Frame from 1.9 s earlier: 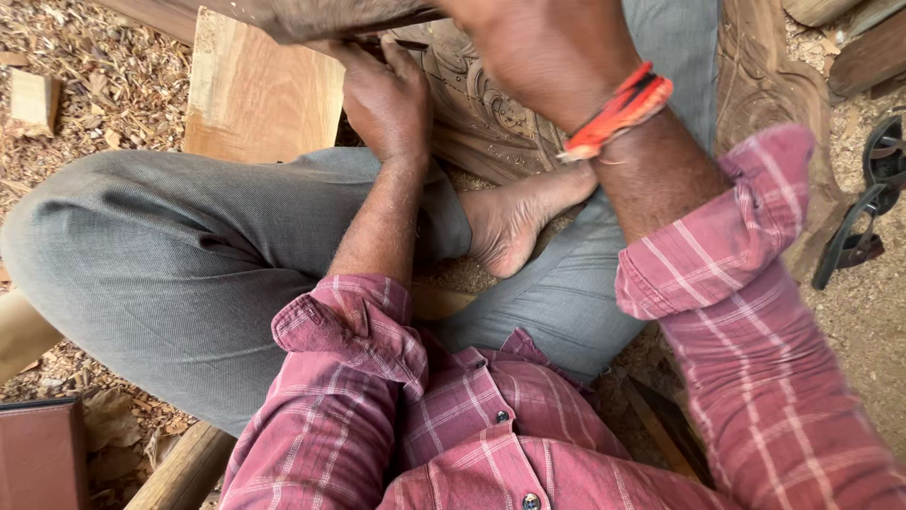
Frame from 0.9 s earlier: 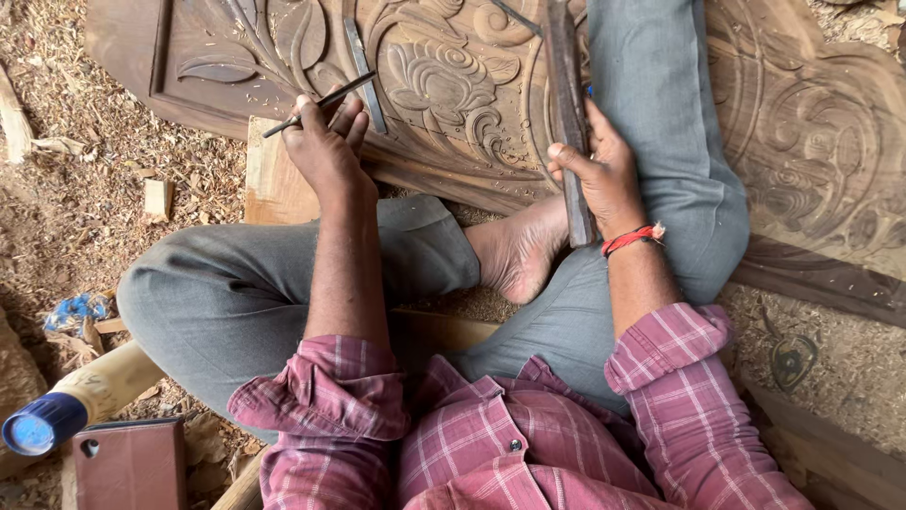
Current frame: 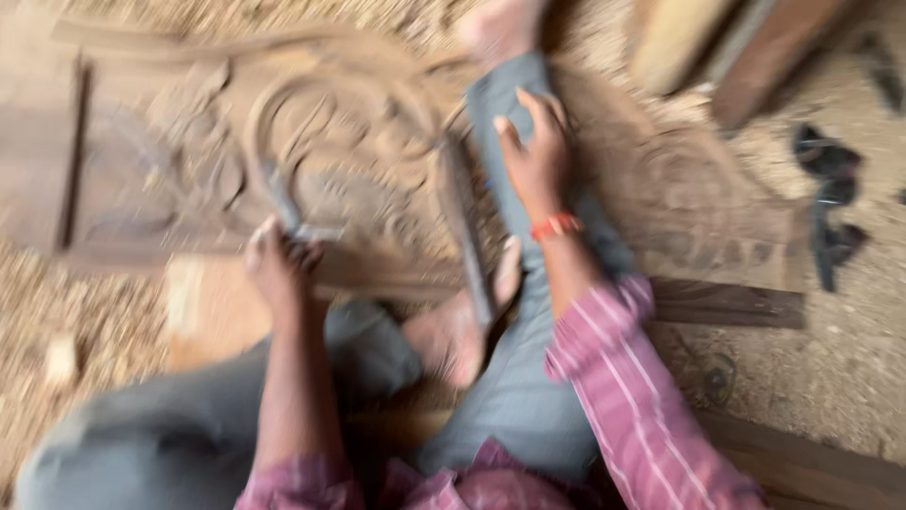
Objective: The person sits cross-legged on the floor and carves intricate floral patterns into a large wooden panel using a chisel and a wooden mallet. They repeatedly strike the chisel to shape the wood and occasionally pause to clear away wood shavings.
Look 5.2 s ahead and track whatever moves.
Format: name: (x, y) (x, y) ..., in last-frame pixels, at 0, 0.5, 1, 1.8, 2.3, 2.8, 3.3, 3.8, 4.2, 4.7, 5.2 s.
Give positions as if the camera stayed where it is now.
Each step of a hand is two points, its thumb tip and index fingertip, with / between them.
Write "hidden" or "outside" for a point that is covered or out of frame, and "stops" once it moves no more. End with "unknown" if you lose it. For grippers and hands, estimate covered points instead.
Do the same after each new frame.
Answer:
dark wooden mallet stick: (464, 227) (464, 227) (464, 227) (464, 227) (485, 215) (511, 194) (428, 197) (374, 136) (304, 105) (322, 82) (326, 101)
thin metal carving chisel: (294, 237) (267, 247) (274, 245) hidden hidden hidden hidden (337, 165) (340, 167) (346, 164) (351, 169)
left hand: (271, 226)/(279, 227) (256, 228)/(262, 235) (264, 230)/(270, 236) (357, 212)/(360, 217) (437, 191)/(433, 196) (295, 181)/(282, 178) (326, 160)/(331, 147) (337, 166)/(352, 160) (339, 164)/(355, 169) stops
right hand: (495, 129)/(520, 104) (493, 71)/(527, 32) (502, 73)/(535, 40) (400, 157)/(411, 135) (506, 241)/(502, 225) (486, 214)/(477, 216) (452, 226)/(450, 225) (436, 210)/(441, 193) (398, 214)/(424, 158) (410, 189)/(445, 138) (407, 206)/(433, 148)

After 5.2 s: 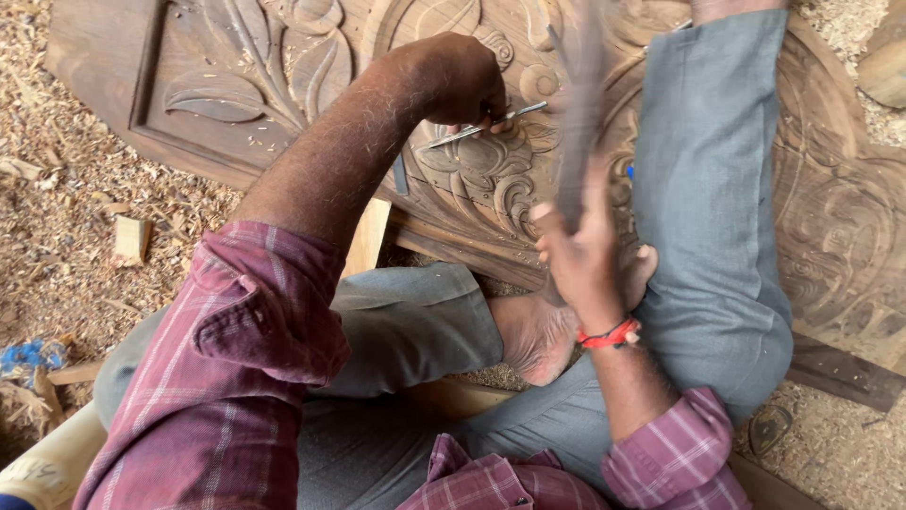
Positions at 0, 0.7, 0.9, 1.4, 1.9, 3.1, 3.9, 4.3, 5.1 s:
dark wooden mallet stick: (578, 142) (567, 136) (606, 131) (563, 116) (601, 113) (598, 71) (567, 95) (581, 188) (568, 265)
thin metal carving chisel: (487, 125) (482, 118) (485, 112) (475, 100) (469, 92) (444, 68) (409, 91) (352, 187) (435, 191)
left hand: (478, 116)/(498, 121) (481, 112)/(494, 115) (479, 111)/(488, 112) (467, 97)/(483, 96) (458, 86)/(479, 81) (429, 67)/(441, 52) (405, 71)/(410, 59) (336, 172)/(344, 157) (463, 217)/(446, 191)
right hand: (544, 211)/(605, 147) (553, 209)/(596, 146) (560, 201)/(603, 141) (565, 190)/(600, 124) (568, 173)/(608, 90) (578, 121)/(606, 0) (564, 185)/(590, 77) (562, 242)/(581, 181) (581, 234)/(596, 232)

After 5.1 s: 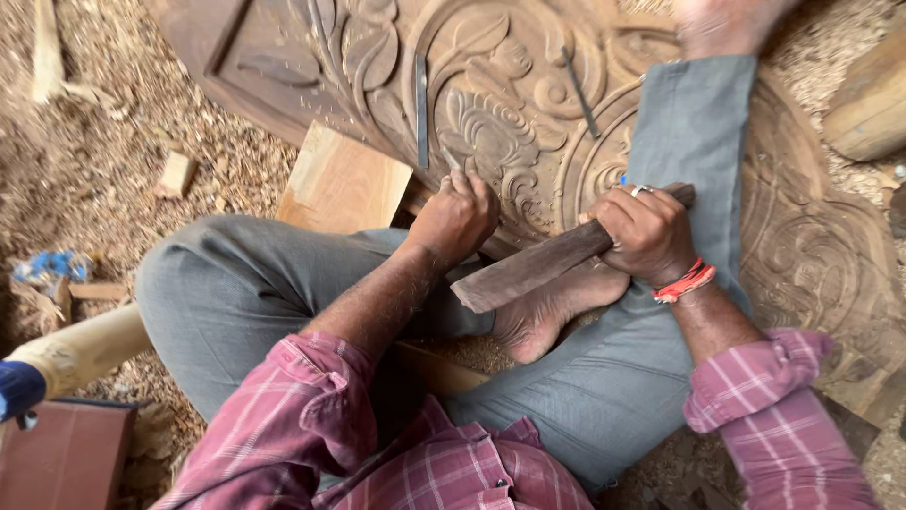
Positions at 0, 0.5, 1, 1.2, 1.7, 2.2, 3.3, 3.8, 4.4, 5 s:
dark wooden mallet stick: (573, 248) (563, 235) (561, 234) (562, 232) (570, 211) (562, 204) (563, 217) (560, 228) (548, 212) (540, 229)
left hand: (483, 205)/(471, 181) (478, 202)/(467, 174) (483, 200)/(471, 171) (475, 197)/(467, 167) (484, 194)/(469, 173) (475, 187)/(471, 171) (464, 189)/(468, 174) (461, 190)/(461, 178) (456, 194)/(453, 182) (450, 197)/(448, 182)
right hand: (587, 219)/(600, 216) (584, 209)/(583, 195) (581, 204)/(580, 195) (582, 201)/(583, 195) (587, 178)/(593, 176) (583, 180)/(589, 175) (583, 183)/(591, 182) (576, 185)/(586, 191) (571, 198)/(576, 196) (570, 206)/(571, 205)

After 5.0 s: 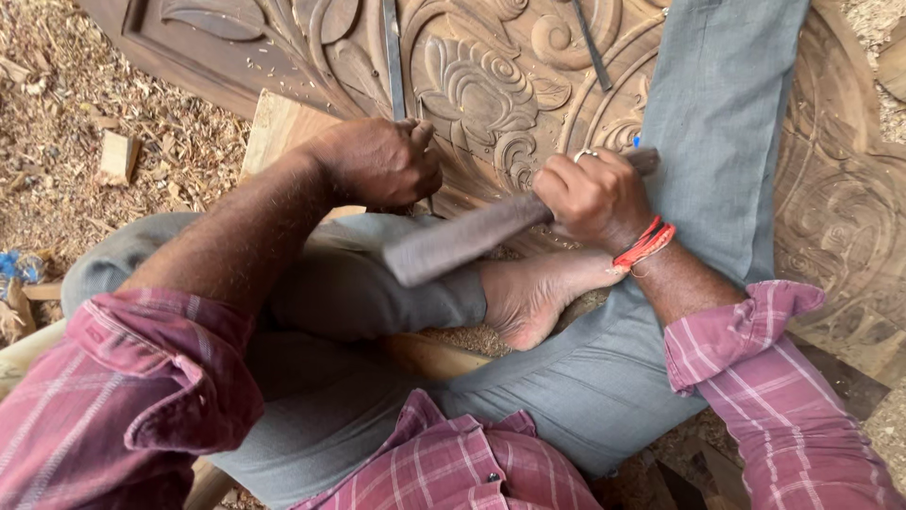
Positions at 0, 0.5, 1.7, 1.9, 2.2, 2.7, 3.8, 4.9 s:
dark wooden mallet stick: (521, 214) (534, 188) (789, 171) (799, 179) (797, 171) (800, 197) outside (699, 30)
thin metal carving chisel: (425, 156) (414, 144) (566, 495) outside (491, 442) hidden (406, 215) (357, 182)
light wooden board: (287, 144) (287, 144) (287, 144) (287, 144) (287, 144) (354, 191) (486, 327) (486, 327)
left hand: (419, 182)/(416, 164) (412, 152)/(422, 140) (586, 504)/(592, 450) outside/(608, 497) (502, 470)/(519, 438) (342, 181)/(313, 170) (396, 193)/(440, 198) (380, 190)/(373, 163)
right hand: (554, 185)/(555, 185) (573, 164)/(578, 167) (737, 199)/(736, 159) (733, 208)/(740, 162) (743, 197)/(742, 154) (739, 215)/(743, 180) (896, 380)/outside (645, 98)/(669, 67)

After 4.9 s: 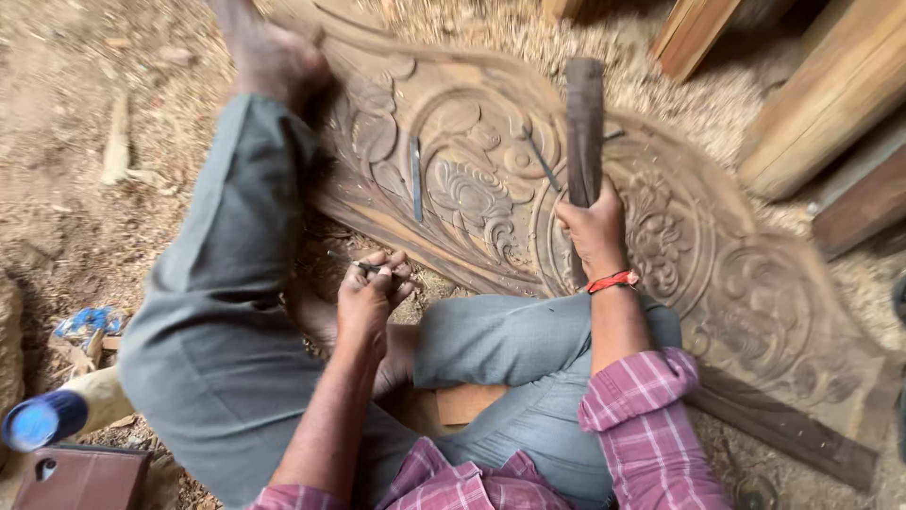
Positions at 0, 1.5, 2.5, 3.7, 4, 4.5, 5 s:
dark wooden mallet stick: (585, 163) (544, 149) (541, 159) (447, 118) (444, 120) (440, 117) (448, 118)
thin metal carving chisel: (368, 266) (403, 201) (407, 193) (431, 178) (431, 178) (432, 177) hidden
left hand: (385, 271)/(380, 254) (408, 193)/(406, 182) (408, 185)/(403, 173) (423, 178)/(426, 183) (425, 174)/(428, 181) stops
right hand: (562, 201)/(574, 184) (537, 185)/(550, 148) (535, 190)/(548, 152) (464, 121)/(426, 100) (455, 121)/(422, 103) (458, 119)/(421, 91) (455, 123)/(427, 100)

